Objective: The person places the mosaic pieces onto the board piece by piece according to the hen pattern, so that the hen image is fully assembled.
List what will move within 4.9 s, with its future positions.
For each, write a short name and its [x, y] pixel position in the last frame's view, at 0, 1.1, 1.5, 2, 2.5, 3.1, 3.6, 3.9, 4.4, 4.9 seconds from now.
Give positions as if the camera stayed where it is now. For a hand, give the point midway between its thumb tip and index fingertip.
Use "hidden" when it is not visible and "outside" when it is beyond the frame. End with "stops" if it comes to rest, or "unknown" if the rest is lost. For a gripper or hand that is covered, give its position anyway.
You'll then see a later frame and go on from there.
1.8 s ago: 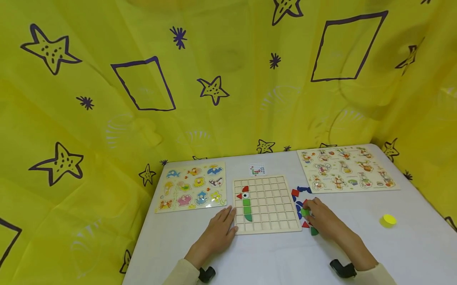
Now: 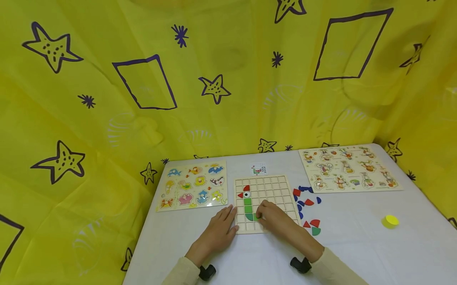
dark green quarter-circle tile: [316, 231] [320, 229] [323, 226] [311, 217] [276, 211] [266, 216] stops
right hand: [261, 221] [319, 232] [324, 229] [312, 220] [277, 216] [268, 220] [272, 219] [292, 220] [310, 226] [309, 225]

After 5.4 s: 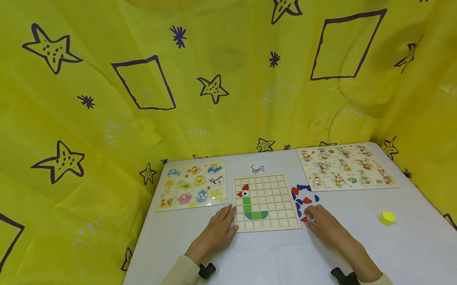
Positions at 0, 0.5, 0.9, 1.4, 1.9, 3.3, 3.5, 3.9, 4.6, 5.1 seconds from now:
red triangle tile: [304, 220] [304, 220] [305, 219] [303, 214] [263, 221] [257, 225] stops
right hand: [309, 221] [308, 222] [308, 220] [305, 217] [267, 224] [260, 224] [265, 218] [299, 202] [311, 206] [302, 202]

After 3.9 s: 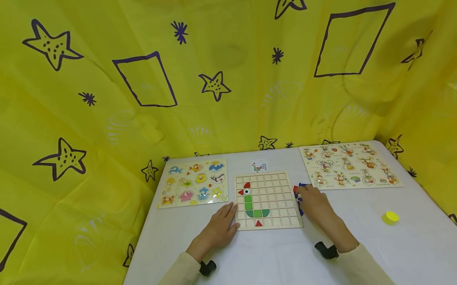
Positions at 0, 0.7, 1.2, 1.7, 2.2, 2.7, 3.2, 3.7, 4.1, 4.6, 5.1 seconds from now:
red quarter-circle tile: [309, 200] [309, 201] [303, 195] [262, 205] [257, 204] stops
red square tile: [296, 189] [296, 189] [296, 189] [296, 189] [296, 189] [296, 189] [296, 189] [296, 189] [296, 189] [298, 188] [277, 198]
right hand: [301, 201] [313, 205] [303, 201] [264, 209] [260, 209] [258, 208] [261, 208] [295, 203] [303, 192] [301, 190] [279, 200]

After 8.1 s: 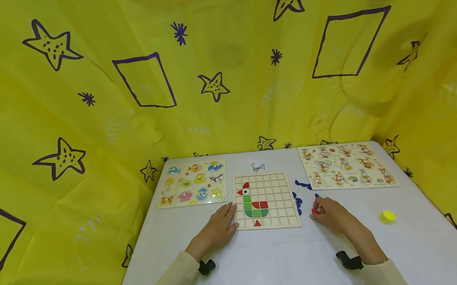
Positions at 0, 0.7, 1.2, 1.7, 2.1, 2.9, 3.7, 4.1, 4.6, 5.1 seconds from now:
red quarter-circle tile: [316, 211] [315, 208] [315, 207] [303, 202] [275, 203] stops
right hand: [317, 214] [318, 209] [318, 211] [305, 207] [277, 208] [275, 207] [296, 191] stops

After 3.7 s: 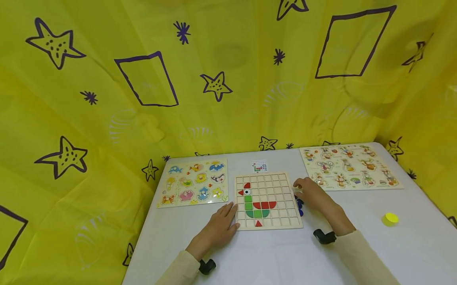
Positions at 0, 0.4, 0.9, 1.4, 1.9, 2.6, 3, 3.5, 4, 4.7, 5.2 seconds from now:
blue semicircle tile: [296, 194] [297, 194] [297, 192] [297, 191] [278, 194] [271, 197] stops
right hand: [297, 192] [300, 196] [299, 195] [299, 194] [280, 197] [273, 197] [273, 197] [274, 197] [289, 188] [302, 186] [300, 183]

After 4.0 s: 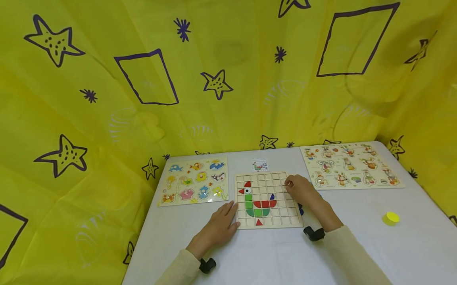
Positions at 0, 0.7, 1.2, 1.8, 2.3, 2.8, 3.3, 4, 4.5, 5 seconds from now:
blue semicircle tile: [299, 182] [299, 182] [300, 182] [302, 181] [302, 181] [291, 183] [279, 188] stops
right hand: [289, 187] [303, 185] [301, 182] [304, 183] [305, 183] [294, 185] [281, 191] [281, 189] [286, 186] [311, 183]

